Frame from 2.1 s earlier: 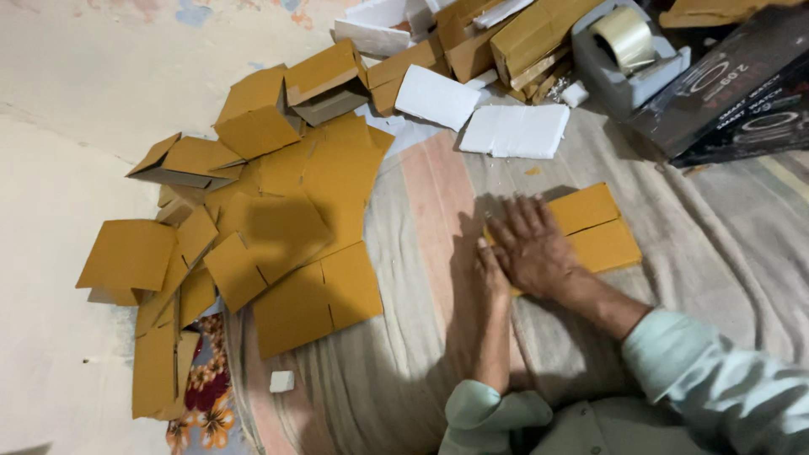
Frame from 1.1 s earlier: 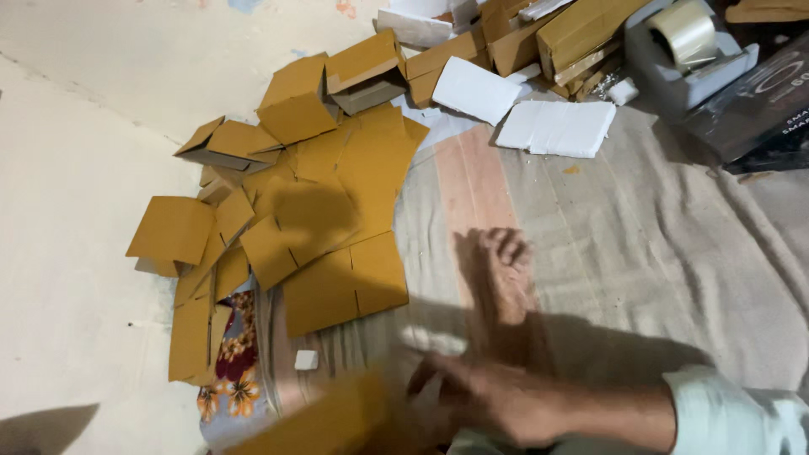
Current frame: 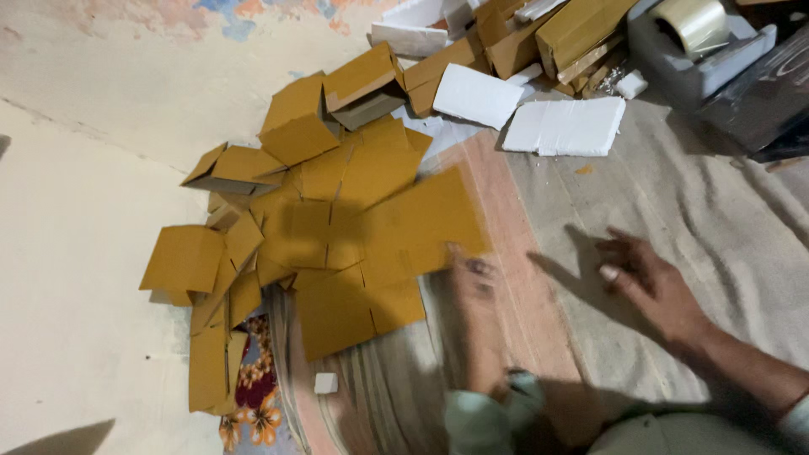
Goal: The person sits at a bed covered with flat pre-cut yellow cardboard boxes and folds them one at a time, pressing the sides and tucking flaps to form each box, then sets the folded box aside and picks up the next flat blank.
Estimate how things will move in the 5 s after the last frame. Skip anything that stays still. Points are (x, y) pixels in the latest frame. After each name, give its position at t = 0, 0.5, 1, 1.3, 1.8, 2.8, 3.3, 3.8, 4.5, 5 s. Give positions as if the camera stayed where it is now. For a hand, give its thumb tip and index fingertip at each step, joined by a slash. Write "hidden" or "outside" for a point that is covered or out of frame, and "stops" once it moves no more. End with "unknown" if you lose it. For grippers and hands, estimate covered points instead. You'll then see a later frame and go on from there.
yellow cardboard box: (407, 230) (620, 213) (585, 248) (587, 246) (590, 232) (592, 239) (607, 235) (607, 236) (610, 247) (612, 250)
left hand: (450, 240)/(473, 258) (513, 291)/(490, 280) (473, 279)/(496, 247) (514, 317)/(450, 272) (545, 296)/(492, 232) (541, 265)/(546, 234) (500, 236)/(507, 193) (551, 227)/(548, 208) (587, 207)/(573, 210) (565, 227)/(553, 225)
right hand: (607, 269)/(607, 235) (717, 232)/(704, 220) (700, 203)/(666, 183) (725, 217)/(678, 174) (673, 254)/(672, 193) (638, 216)/(645, 158) (524, 255)/(513, 207) (563, 236)/(556, 204) (597, 229)/(621, 219) (574, 233)/(586, 187)

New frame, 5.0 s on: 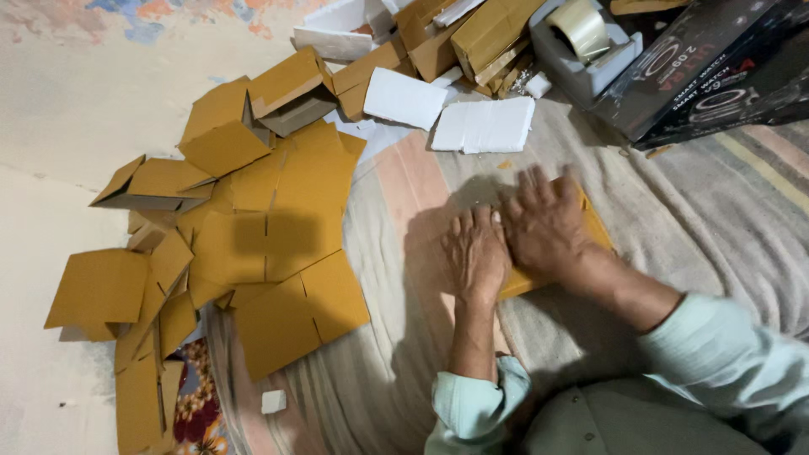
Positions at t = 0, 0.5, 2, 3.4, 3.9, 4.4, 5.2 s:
left hand: (494, 219)/(484, 217) (474, 232)/(458, 209) (480, 230)/(472, 215) (507, 203)/(497, 209) (484, 216)/(480, 220) (488, 216)/(488, 203) (519, 284)/(485, 253)
right hand: (501, 224)/(509, 180) (544, 202)/(544, 173) (546, 189)/(560, 185) (535, 172)/(553, 173) (547, 194)/(549, 185) (531, 204)/(539, 175) (570, 269)/(584, 226)

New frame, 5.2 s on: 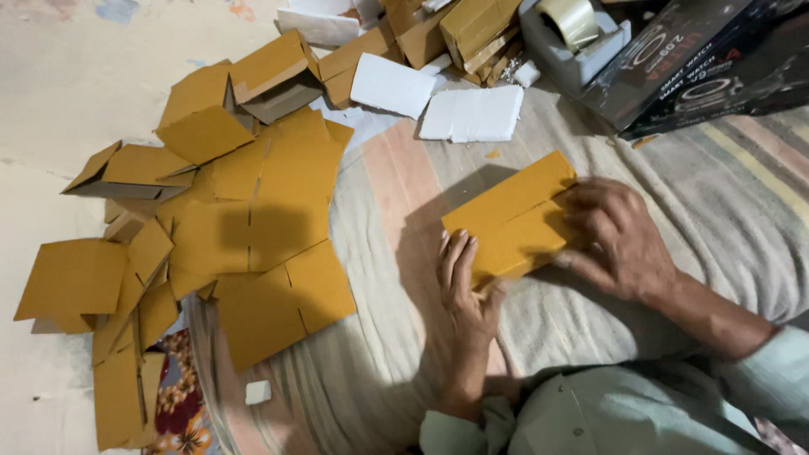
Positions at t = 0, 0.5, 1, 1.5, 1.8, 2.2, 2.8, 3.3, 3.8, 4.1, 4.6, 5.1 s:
left hand: (505, 274)/(472, 243) (433, 265)/(447, 227) (508, 172)/(498, 192) (535, 166)/(529, 175) (457, 201)/(458, 207) (497, 289)/(451, 234) (503, 270)/(460, 231) (465, 246)/(454, 224) (448, 257)/(454, 221) (454, 253)/(452, 225) (479, 223)/(464, 194) (467, 239)/(454, 207)
right hand: (555, 259)/(570, 215) (555, 187)/(553, 159) (550, 185)/(558, 154) (559, 179)/(557, 146) (558, 183)/(559, 163) (576, 171)/(566, 142) (544, 271)/(559, 215) (490, 237)/(486, 189) (483, 235)/(494, 186) (478, 230)/(479, 189) (509, 206)/(513, 160) (521, 215)/(523, 168)

